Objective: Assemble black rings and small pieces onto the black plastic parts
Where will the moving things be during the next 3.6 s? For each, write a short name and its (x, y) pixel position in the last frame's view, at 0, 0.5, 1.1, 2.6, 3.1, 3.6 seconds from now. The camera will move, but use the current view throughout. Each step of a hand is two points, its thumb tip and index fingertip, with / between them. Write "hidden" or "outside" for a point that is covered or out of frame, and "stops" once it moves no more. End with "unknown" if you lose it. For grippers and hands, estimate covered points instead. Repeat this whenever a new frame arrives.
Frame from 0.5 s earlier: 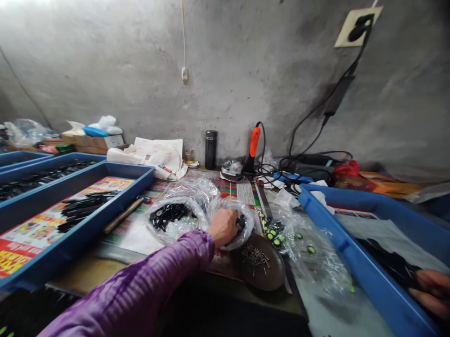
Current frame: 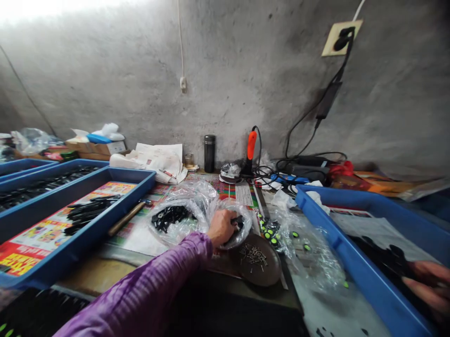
small flat black piece: hidden (222, 249) (203, 316) (199, 311) outside outside
left hand: (240, 223)/(236, 223) (235, 257)/(232, 263) outside/(215, 333) (202, 335)/(198, 323) outside outside

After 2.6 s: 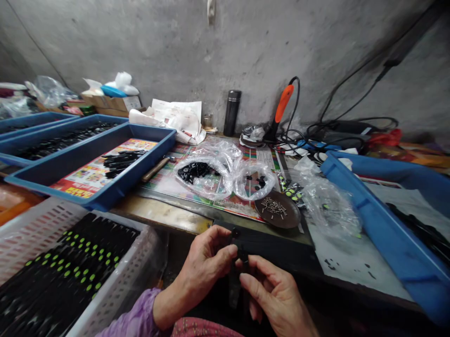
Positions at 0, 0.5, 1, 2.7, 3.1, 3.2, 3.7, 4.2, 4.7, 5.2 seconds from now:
long black plastic part: (243, 270) (243, 267) (241, 269) (229, 259) (218, 242) (210, 238) (193, 227) (191, 227) (193, 232) (217, 252)
small flat black piece: (236, 234) (242, 251) (243, 253) (229, 253) (219, 236) (212, 233) (195, 223) (194, 223) (195, 229) (219, 249)
black ring with stem: hidden hidden hidden hidden hidden hidden hidden hidden (217, 197) (238, 237)
left hand: (244, 247)/(234, 243) (245, 257)/(240, 264) (247, 261)/(242, 267) (233, 252)/(230, 259) (217, 238)/(219, 247) (211, 235)/(214, 243) (192, 221)/(198, 233) (190, 219)/(195, 231) (192, 228)/(196, 239) (220, 250)/(220, 261)
right hand: (240, 271)/(233, 269) (240, 267)/(234, 252) (240, 268)/(237, 249) unknown

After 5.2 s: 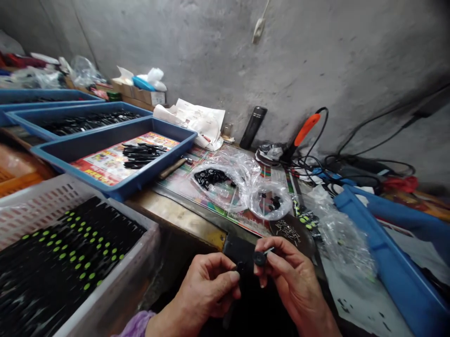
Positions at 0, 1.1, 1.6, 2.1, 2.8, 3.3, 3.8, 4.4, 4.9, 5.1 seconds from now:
long black plastic part: (238, 271) (248, 282) (247, 285) (248, 291) (247, 290) (248, 268) (247, 260) (253, 271) (249, 272) (249, 271)
small flat black piece: (241, 268) (250, 280) hidden hidden hidden hidden hidden hidden hidden hidden
black ring with stem: (260, 258) (261, 273) (254, 280) (253, 287) (250, 284) (252, 264) (251, 255) (256, 265) stops
left hand: (247, 271)/(237, 280) (257, 282)/(244, 290) (253, 285)/(245, 297) (259, 292)/(247, 303) (256, 285)/(244, 298) (260, 268)/(245, 276) (257, 258)/(242, 266) (263, 269)/(247, 278) (257, 274)/(247, 284) (258, 274)/(249, 285)
right hand: (265, 249)/(263, 249) (265, 260)/(264, 258) (258, 267)/(258, 270) (254, 270)/(254, 281) (250, 267)/(249, 280) (294, 250)/(289, 243) (293, 246)/(285, 244) (267, 274)/(266, 281) (263, 274)/(259, 280) (255, 270)/(260, 272)

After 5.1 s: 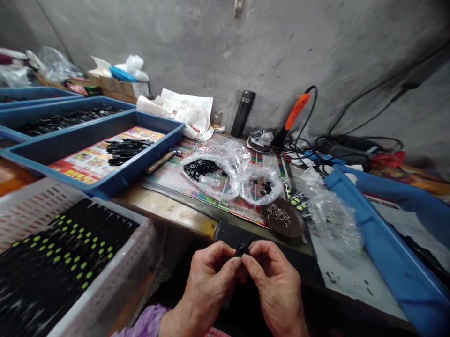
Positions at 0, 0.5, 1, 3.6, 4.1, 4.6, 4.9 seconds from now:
long black plastic part: (238, 255) (238, 257) (238, 256) hidden (265, 272) (259, 274) (256, 272)
black ring with stem: (242, 249) (243, 251) (242, 251) hidden (269, 267) (263, 267) (260, 267)
small green and black cap: hidden hidden hidden (335, 220) (277, 277) (264, 276) (260, 274)
right hand: (243, 253)/(249, 255) (241, 252)/(239, 260) (241, 250)/(238, 255) (342, 221)/(337, 221) (277, 278)/(276, 284) (264, 277)/(266, 280) (260, 275)/(263, 278)

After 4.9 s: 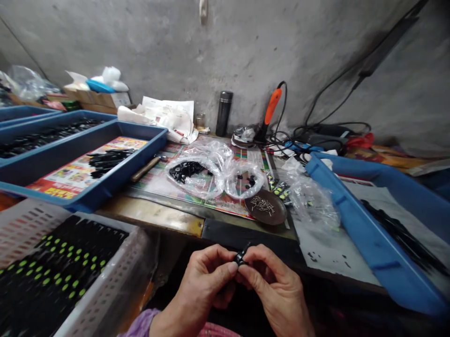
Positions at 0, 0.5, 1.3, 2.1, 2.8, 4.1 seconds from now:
long black plastic part: (237, 261) (235, 261) (235, 262) (235, 262) (228, 256) (225, 251)
black ring with stem: (240, 256) (239, 256) (239, 257) (238, 256) (231, 250) (228, 246)
small green and black cap: (240, 262) (240, 262) (239, 262) (238, 261) (232, 254) (229, 250)
left hand: (242, 262)/(238, 268) (238, 261)/(233, 267) (239, 268)/(229, 274) (238, 263)/(230, 268) (233, 253)/(227, 261) (227, 253)/(226, 261)
right hand: (240, 263)/(243, 266) (240, 260)/(247, 260) (241, 263)/(238, 252) (235, 262)/(245, 242) (241, 262)/(233, 255) (233, 257)/(235, 248)

